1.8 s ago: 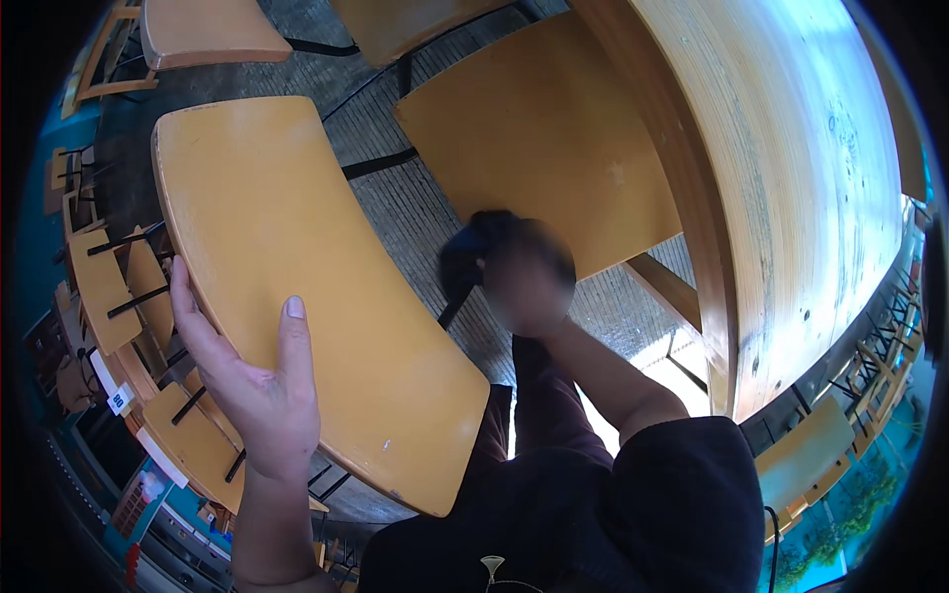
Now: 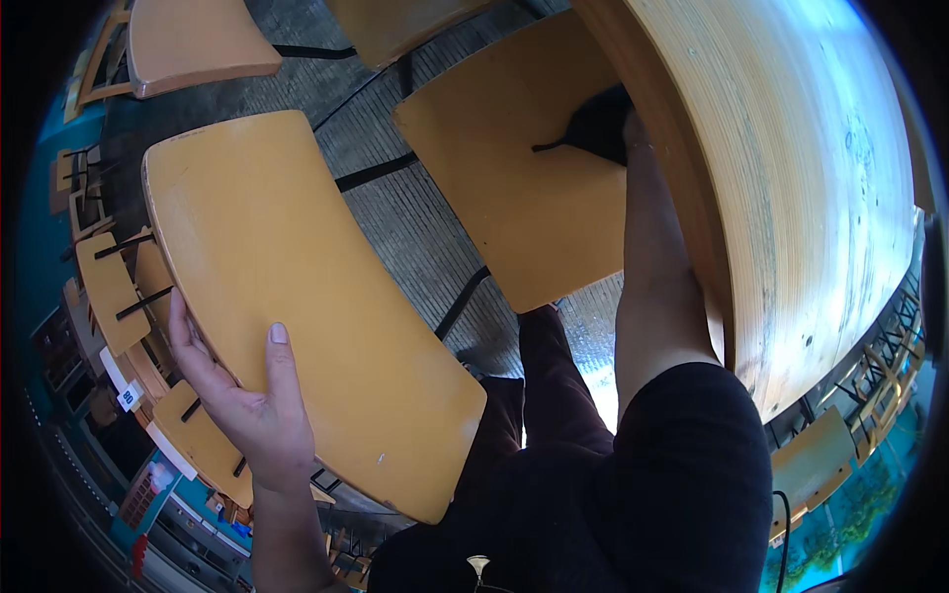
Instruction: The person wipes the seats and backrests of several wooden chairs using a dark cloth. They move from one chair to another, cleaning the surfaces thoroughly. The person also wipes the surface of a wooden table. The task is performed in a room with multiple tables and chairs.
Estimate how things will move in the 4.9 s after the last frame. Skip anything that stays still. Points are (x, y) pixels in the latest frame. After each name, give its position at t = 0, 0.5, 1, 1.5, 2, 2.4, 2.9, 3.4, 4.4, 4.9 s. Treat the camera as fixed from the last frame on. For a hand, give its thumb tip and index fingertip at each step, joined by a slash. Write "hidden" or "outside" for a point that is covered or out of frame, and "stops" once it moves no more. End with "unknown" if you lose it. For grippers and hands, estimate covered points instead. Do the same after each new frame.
dark grey and blue cloth: (601, 125) (536, 244) (615, 209) (421, 389) (286, 104) (435, 435) (201, 99) (367, 410) (499, 402) (233, 202)
left hand: (259, 333)/(186, 285) (272, 324)/(189, 285) (268, 313)/(196, 273) (212, 325)/(221, 249) (217, 323)/(221, 243) (217, 326)/(232, 232) (261, 308)/(289, 300) (317, 373)/(329, 368) (356, 400)/(366, 393) (316, 389)/(343, 364)
right hand: (610, 88)/(640, 80) (515, 297)/(529, 280) (623, 223)/(625, 210) (439, 442)/(423, 407) (285, 139)/(306, 116) (422, 479)/(417, 440) (221, 142)/(199, 77) (425, 461)/(374, 421) (456, 409)/(443, 358) (204, 241)/(234, 139)

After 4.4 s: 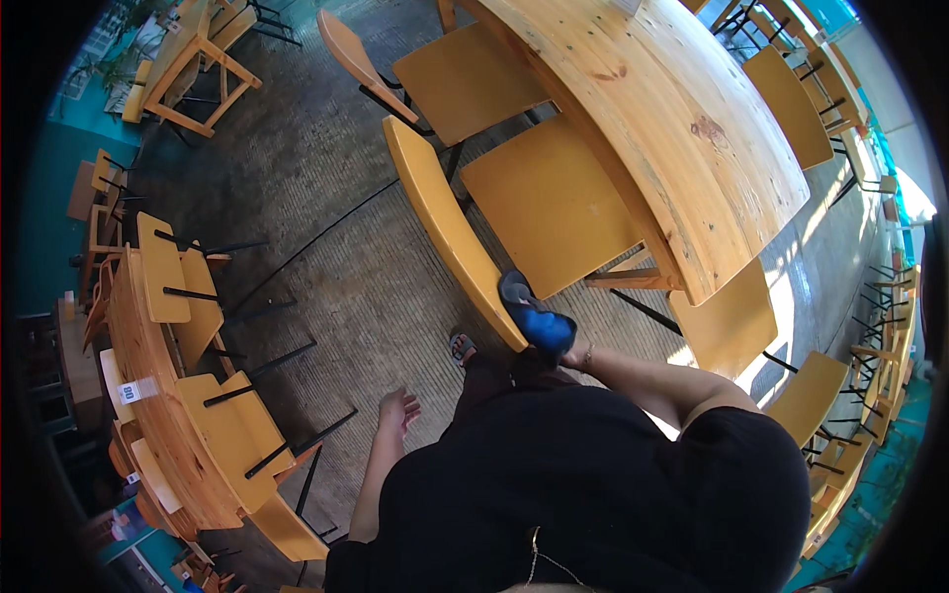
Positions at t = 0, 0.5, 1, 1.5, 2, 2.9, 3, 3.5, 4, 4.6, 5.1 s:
dark grey and blue cloth: (538, 320) (405, 165) (497, 302) (471, 215) (569, 320) (396, 311) (436, 291) (488, 226) (462, 223) (427, 130) (425, 132)
left hand: (402, 386)/(406, 391) (412, 304)/(425, 303) (442, 245)/(433, 247) (449, 246)/(439, 248) (446, 241)/(445, 245) (427, 291)/(418, 269) (463, 285)/(451, 264) (537, 253)/(530, 232) (502, 216)/(498, 200) (427, 119)/(414, 119) (427, 127)/(423, 111)
right hand: (509, 328)/(499, 294) (388, 173)/(409, 138) (478, 305)/(470, 276) (447, 203)/(437, 206) (553, 305)/(543, 302) (498, 240)/(511, 224) (496, 269)/(510, 253) (491, 276)/(501, 265) (487, 276)/(501, 269) (486, 277)/(504, 279) (489, 280)/(505, 278)

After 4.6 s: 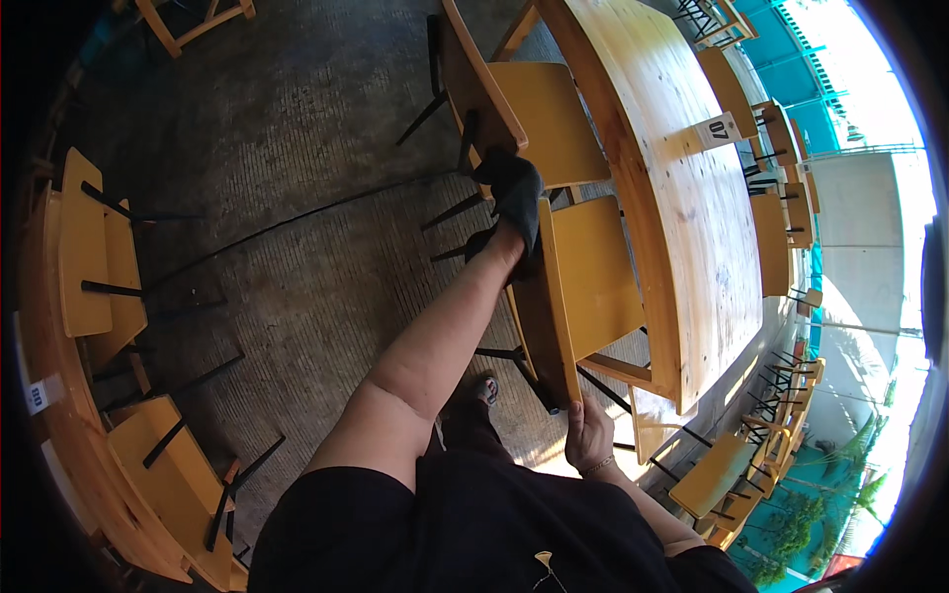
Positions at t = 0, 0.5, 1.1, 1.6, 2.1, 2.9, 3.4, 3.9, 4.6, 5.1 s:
dark grey and blue cloth: (513, 197) (523, 207) (525, 366) (526, 416) (523, 406) (317, 371) (242, 309) (245, 197) (212, 59) outside
left hand: (517, 185)/(502, 177) (528, 204)/(529, 181) (562, 397)/(563, 378) (543, 440)/(550, 424) (558, 377)/(575, 366) (303, 355)/(332, 360) (221, 287)/(229, 310) (226, 179)/(235, 193) (210, 40)/(212, 46) outside
right hand: (576, 402)/(572, 394) (574, 403)/(571, 392) (576, 396)/(566, 386) (567, 382)/(563, 379) (565, 380)/(566, 376) (568, 387)/(573, 398) (572, 383)/(569, 392) (578, 139)/(594, 141) (465, 22)/(471, 58) (455, 29)/(464, 64)

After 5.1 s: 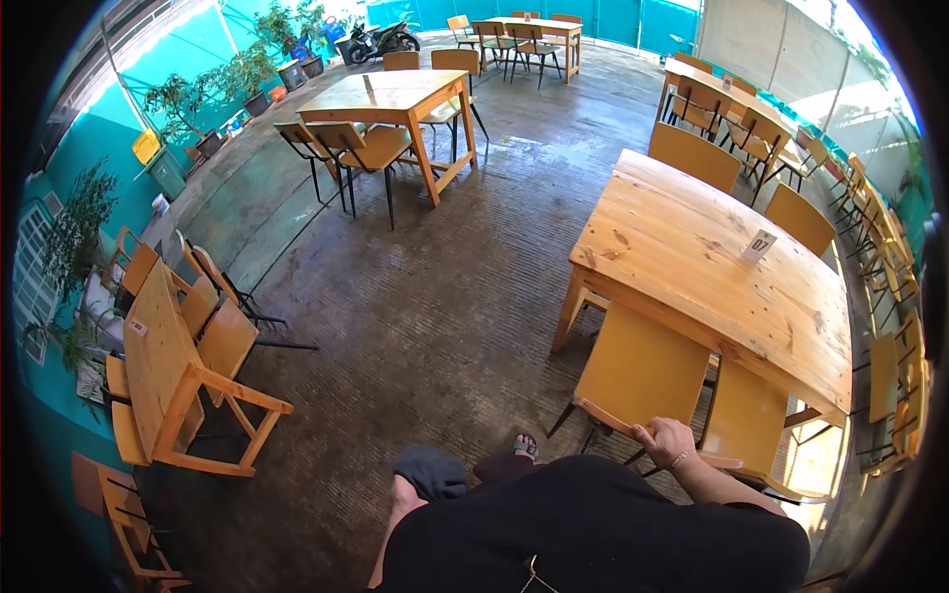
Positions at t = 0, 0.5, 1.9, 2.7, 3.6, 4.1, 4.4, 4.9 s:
dark grey and blue cloth: (432, 471) (428, 393) (616, 329) (662, 404) (617, 351) (642, 351) (642, 383) (630, 371)
left hand: (392, 453)/(415, 460) (408, 375)/(435, 377) (620, 224)/(625, 215) (637, 247)/(649, 228) (636, 235)/(645, 219) stops
right hand: (637, 429)/(653, 435) (643, 432)/(651, 439) (629, 326)/(619, 333) (648, 391)/(648, 415) (610, 345)/(613, 351) (648, 338)/(666, 340) (636, 384)/(651, 383) (630, 303)/(641, 302)

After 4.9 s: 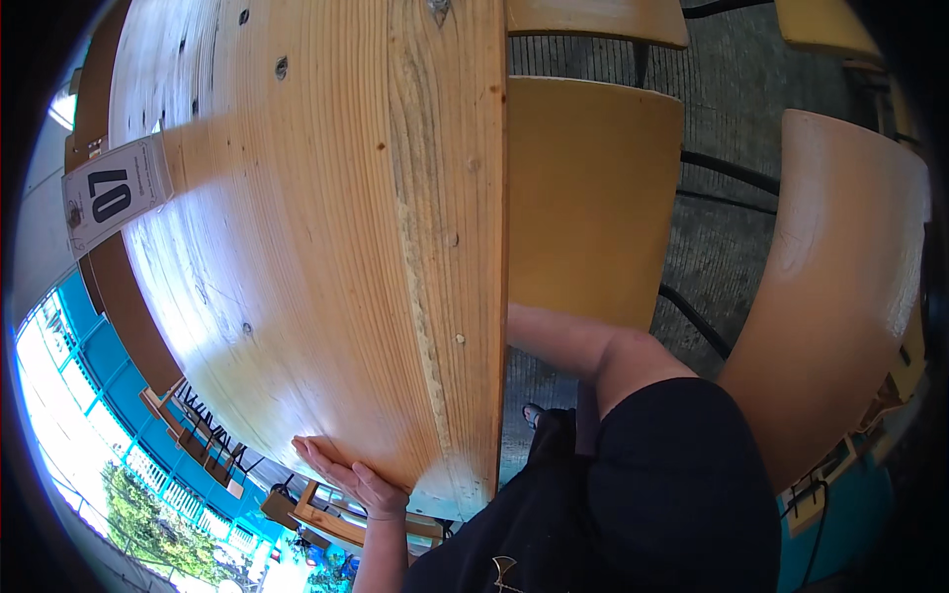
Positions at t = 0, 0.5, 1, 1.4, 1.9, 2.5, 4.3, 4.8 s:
dark grey and blue cloth: (551, 242) (534, 270) (519, 295) (561, 253) (615, 198) (587, 98) (624, 219) (558, 233)
left hand: (356, 465)/(303, 440) (355, 463)/(301, 438) (354, 463)/(305, 438) (352, 459)/(304, 432) (353, 458)/(306, 432) (349, 456)/(305, 433) (352, 440)/(305, 421) (344, 420)/(295, 404)
right hand: (429, 300)/(412, 274) (429, 120)/(424, 76) (458, 328)/(431, 309) (429, 331)/(406, 310) (606, 209)/(641, 179) (596, 111)/(615, 68) (629, 224)/(653, 219) (556, 246)/(572, 219)

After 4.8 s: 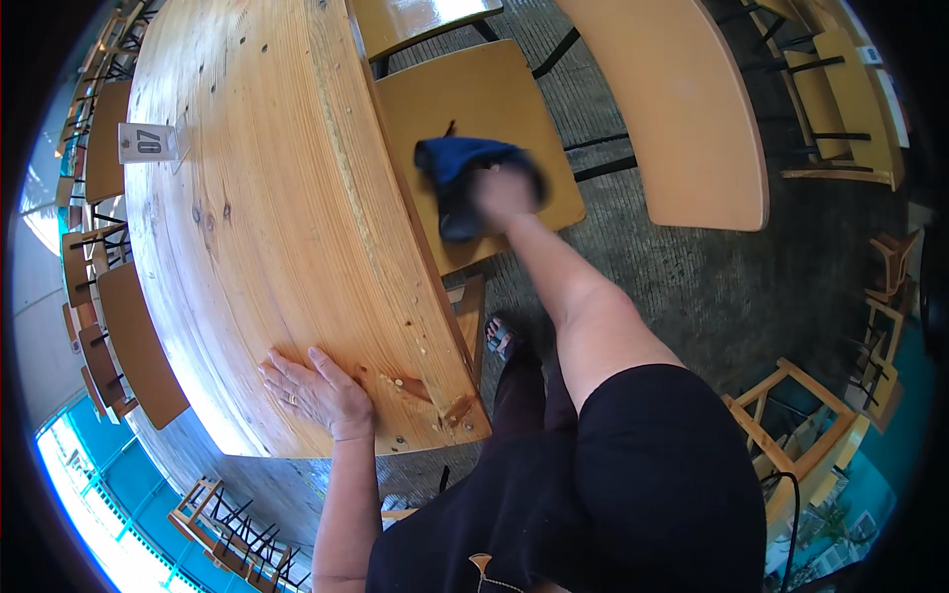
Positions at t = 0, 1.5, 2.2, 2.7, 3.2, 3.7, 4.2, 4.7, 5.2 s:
dark grey and blue cloth: (474, 181) (655, 396) (696, 257) (710, 149) (615, 108) (637, 115) outside outside (610, 83)
left hand: (311, 351)/(268, 352) (629, 331)/(651, 357) (671, 274)/(690, 273) (709, 138)/(694, 125) (583, 38)/(558, 38) (635, 80)/(600, 65) outside outside (602, 57)/(577, 57)
right hand: (476, 190)/(481, 167) (679, 403)/(645, 364) (786, 296)/(769, 279) (764, 80)/(728, 77) (700, 52)/(674, 50) (709, 46)/(677, 42) (714, 49)/(687, 51) stops

